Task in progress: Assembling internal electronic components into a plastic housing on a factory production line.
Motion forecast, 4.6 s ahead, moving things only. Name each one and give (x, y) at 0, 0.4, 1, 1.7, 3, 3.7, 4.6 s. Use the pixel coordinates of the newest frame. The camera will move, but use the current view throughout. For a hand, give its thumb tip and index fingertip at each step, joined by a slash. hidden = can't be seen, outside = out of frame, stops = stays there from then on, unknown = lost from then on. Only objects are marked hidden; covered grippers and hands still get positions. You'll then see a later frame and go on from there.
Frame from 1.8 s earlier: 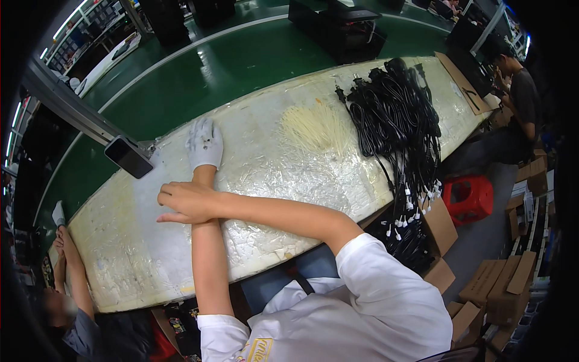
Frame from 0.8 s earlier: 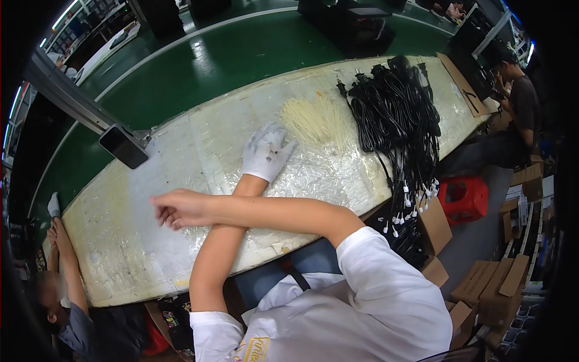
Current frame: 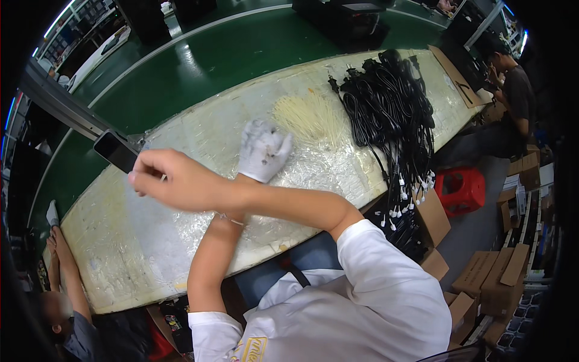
bundle of cream zip ties: (306, 119) (306, 119) (306, 119) (301, 120) (290, 114) (293, 116) (282, 127)
left hand: (288, 140)/(279, 143) (268, 126)/(264, 127) (266, 129)/(262, 126) (278, 136)/(276, 126) (267, 105)/(265, 96) (282, 108)/(282, 96) (268, 93)/(282, 97)
right hand: (130, 191)/(138, 193) (336, 149)/(336, 139) (358, 138)/(355, 125) (318, 125)/(333, 114) (285, 131)/(311, 99) (291, 131)/(306, 103) (282, 152)/(294, 107)

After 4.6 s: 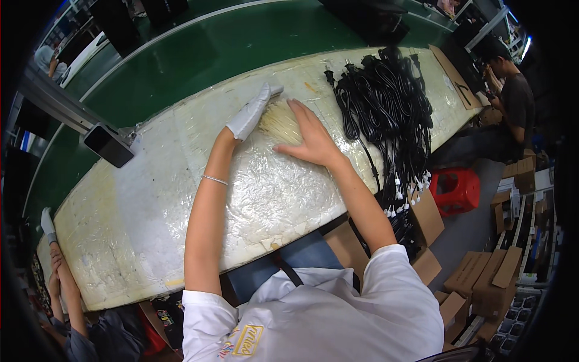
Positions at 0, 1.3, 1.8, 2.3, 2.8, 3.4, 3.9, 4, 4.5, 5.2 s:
bundle of cream zip ties: (279, 121) (281, 117) (316, 93) (332, 93) (341, 94) (352, 97) (325, 104) (322, 105) (317, 106) (317, 117)
left hand: (266, 86)/(280, 90) (268, 88)/(287, 93) (287, 110)/(293, 105) (304, 133)/(302, 129) (300, 129)/(296, 125) (297, 133)/(296, 125) (300, 119)/(299, 114) (300, 116)/(298, 111) (289, 85)/(284, 77) (278, 74)/(301, 75)
right hand: (277, 147)/(292, 101) (297, 122)/(294, 111) (304, 102)/(308, 103) (314, 90)/(319, 96) (318, 89)/(326, 99) (332, 87)/(337, 91) (307, 106)/(313, 107) (304, 109)/(310, 110) (294, 119)/(303, 117) (290, 119)/(302, 116)

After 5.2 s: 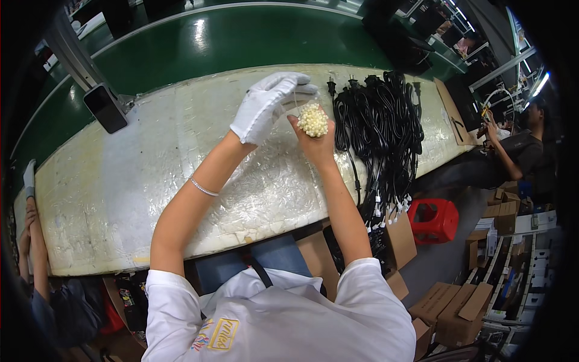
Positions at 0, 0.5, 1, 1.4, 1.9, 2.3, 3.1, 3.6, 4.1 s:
bundle of cream zip ties: (313, 121) (316, 123) (315, 124) (312, 128) (309, 133) (305, 137) (303, 133) (301, 130) (352, 117)
left hand: (286, 73)/(307, 79) (308, 104)/(318, 94) (298, 80)/(314, 76) (332, 129)/(326, 103) (327, 117)/(325, 89) (256, 51)/(316, 74) (338, 145)/(331, 101) (226, 46)/(292, 60) (253, 48)/(291, 66)
right hand: (287, 120)/(298, 119) (293, 119)/(308, 117) (294, 119)/(308, 117) (287, 130)/(297, 114) (284, 129)/(292, 120) (287, 125)/(298, 125) (285, 129)/(289, 118) (285, 126)/(297, 122) (334, 100)/(336, 111)

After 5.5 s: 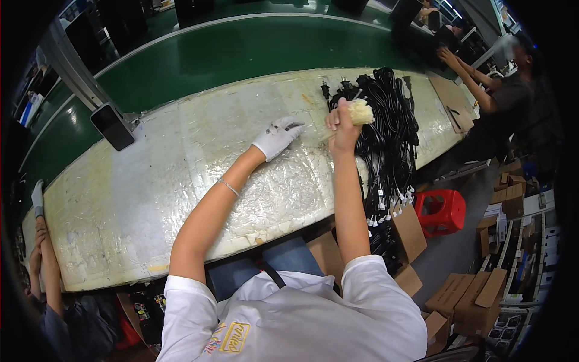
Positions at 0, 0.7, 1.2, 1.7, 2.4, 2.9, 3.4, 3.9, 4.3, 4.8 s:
bundle of cream zip ties: (356, 115) (327, 109) (344, 113) (337, 111) (332, 115) (324, 112) (321, 113) (321, 112) (313, 120) (308, 119)
left hand: (301, 129)/(300, 126) (298, 125)/(297, 127) (305, 146)/(301, 143) (302, 142)/(300, 140) (298, 140)/(297, 139) (299, 139)/(296, 138) (298, 138)/(296, 137) (297, 132)/(293, 129) (312, 129)/(315, 96) (316, 132)/(309, 92)
right hand: (340, 101)/(342, 108) (307, 102)/(313, 113) (328, 101)/(330, 106) (317, 103)/(323, 109) (309, 107)/(314, 116) (304, 109)/(306, 113) (302, 110)/(306, 112) (301, 111)/(305, 112) (294, 120)/(297, 106) (290, 124)/(297, 109)

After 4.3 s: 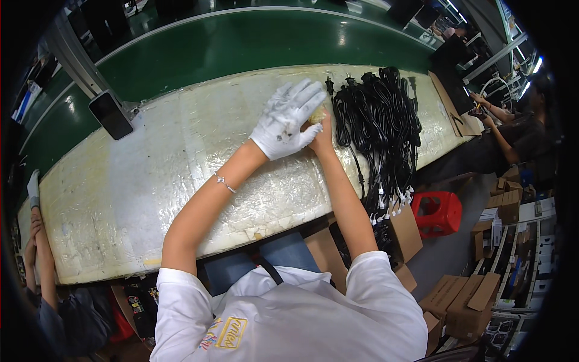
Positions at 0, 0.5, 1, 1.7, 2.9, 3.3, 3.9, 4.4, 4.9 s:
bundle of cream zip ties: (317, 115) (311, 114) (305, 118) (308, 118) (321, 116) (325, 115) (324, 115) (321, 117) (326, 114)
left hand: (316, 123)/(320, 90) (319, 127)/(315, 87) (318, 129)/(310, 91) (326, 136)/(310, 75) (321, 138)/(328, 92) (316, 145)/(322, 96) (313, 137)/(320, 88) (318, 151)/(323, 105) (324, 165)/(330, 117)
right hand: (297, 114)/(301, 100) (293, 118)/(301, 103) (289, 119)/(297, 102) (291, 120)/(301, 108) (308, 108)/(319, 104) (310, 107)/(319, 104) (311, 110)/(321, 104) (310, 109)/(321, 103) (317, 104)/(328, 104)

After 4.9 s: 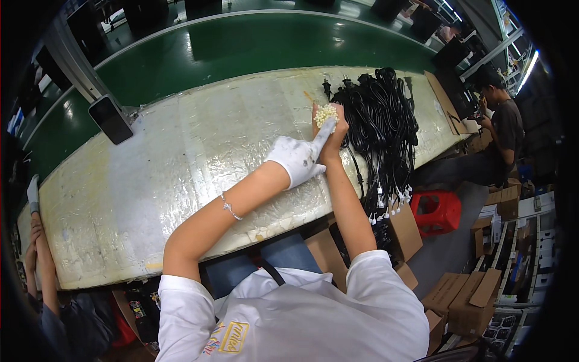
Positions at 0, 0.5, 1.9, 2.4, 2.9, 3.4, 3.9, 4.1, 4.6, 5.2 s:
bundle of cream zip ties: (325, 116) (330, 121) (327, 122) (335, 115) (322, 122) (320, 122) (327, 123) (324, 122) (314, 114) (312, 126)
left hand: (324, 166)/(328, 120) (321, 165)/(322, 111) (319, 161)/(315, 103) (317, 159)/(318, 117) (311, 127)/(298, 120) (312, 137)/(299, 130) (308, 126)/(307, 130) (292, 119)/(289, 113) (278, 116)/(275, 105) (289, 124)/(281, 102)
right hand: (315, 107)/(327, 106) (312, 108)/(325, 109) (309, 111)/(321, 109) (317, 103)/(322, 107) (328, 98)/(326, 109) (322, 100)/(319, 108) (335, 99)/(333, 106) (317, 105)/(317, 107) (306, 114)/(328, 95) (349, 97)/(328, 98)

